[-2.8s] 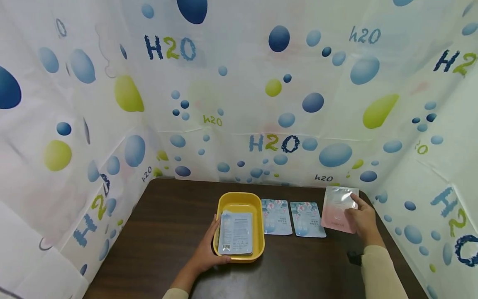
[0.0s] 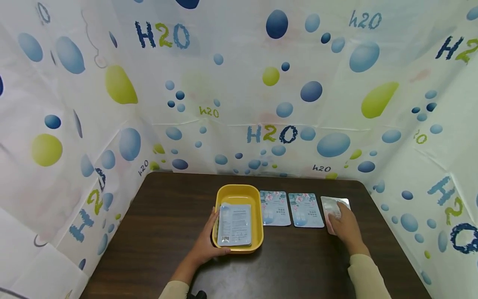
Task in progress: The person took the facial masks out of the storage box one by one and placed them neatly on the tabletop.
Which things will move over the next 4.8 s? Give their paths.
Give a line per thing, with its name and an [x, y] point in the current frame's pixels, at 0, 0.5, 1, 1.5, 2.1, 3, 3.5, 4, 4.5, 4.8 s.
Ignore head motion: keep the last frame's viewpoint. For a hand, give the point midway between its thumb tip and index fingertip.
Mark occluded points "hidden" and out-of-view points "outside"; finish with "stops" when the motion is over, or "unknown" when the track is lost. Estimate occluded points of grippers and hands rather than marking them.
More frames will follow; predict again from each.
right hand: [328, 207] [323, 192] [308, 182] [289, 176] [267, 176] [243, 193] [238, 201] [237, 203] [232, 207] [231, 206]

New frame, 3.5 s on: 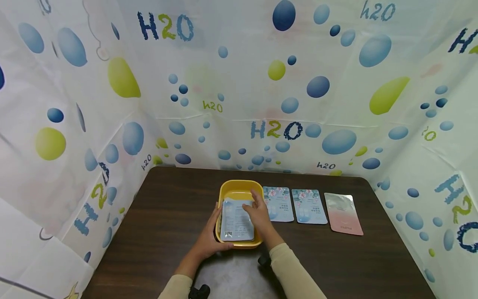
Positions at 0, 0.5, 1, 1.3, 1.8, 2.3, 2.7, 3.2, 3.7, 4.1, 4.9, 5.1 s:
light blue facial mask packet with text: [238, 220] [237, 218] [236, 218] [235, 217] [235, 217] [237, 217] [245, 206] [269, 196] [286, 201] [286, 214] [283, 237] [283, 238]
right hand: [242, 197] [240, 199] [235, 203] [234, 202] [232, 202] [235, 199] [245, 190] [271, 178] [286, 183] [286, 196] [281, 221] [281, 223]

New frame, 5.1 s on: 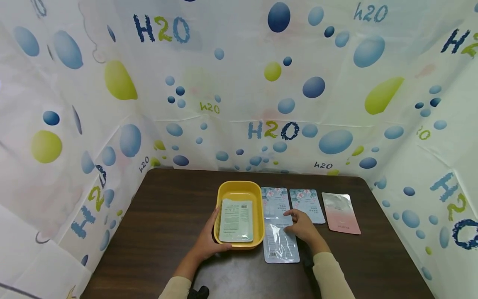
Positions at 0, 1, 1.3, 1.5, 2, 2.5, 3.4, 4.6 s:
right hand: [279, 223] [281, 223] [282, 222] [284, 220] [287, 212] [289, 202] [276, 177] [239, 187]

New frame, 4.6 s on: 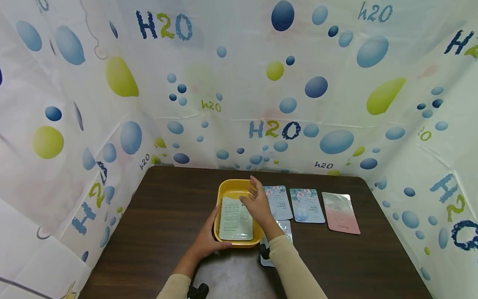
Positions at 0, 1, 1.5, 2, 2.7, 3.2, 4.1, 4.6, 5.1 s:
pale green facial mask packet: [236, 218] [236, 219] [235, 219] [234, 219] [229, 220] [231, 219] [235, 213] [240, 206] [245, 199]
right hand: [240, 185] [236, 196] [237, 195] [232, 201] [227, 203] [224, 212] [232, 204] [238, 196] [244, 190]

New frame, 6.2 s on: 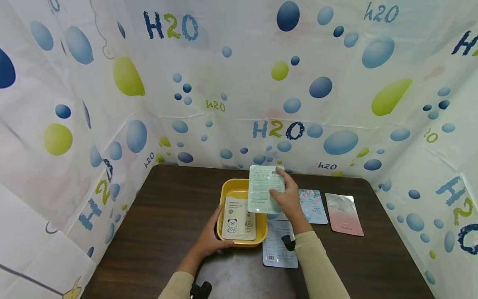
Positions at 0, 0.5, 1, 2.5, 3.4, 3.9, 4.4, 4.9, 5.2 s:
pale green facial mask packet: [267, 189] [278, 186] [287, 186] [316, 200] [317, 210] [318, 218] [316, 227] [314, 235] [315, 238]
right hand: [267, 179] [280, 176] [289, 176] [319, 186] [319, 195] [318, 202] [315, 212] [312, 219] [312, 223]

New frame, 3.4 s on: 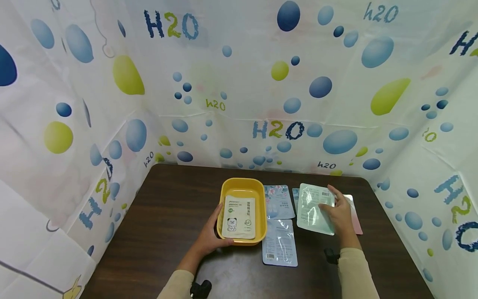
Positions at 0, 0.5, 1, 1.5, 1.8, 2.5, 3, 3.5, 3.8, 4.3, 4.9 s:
pale green facial mask packet: [316, 208] [317, 216] [316, 226] [313, 234] [314, 236] stops
right hand: [319, 194] [317, 201] [314, 211] [312, 218] [311, 222] [312, 223] [313, 224] [313, 228] [311, 229] [316, 220] [319, 206]

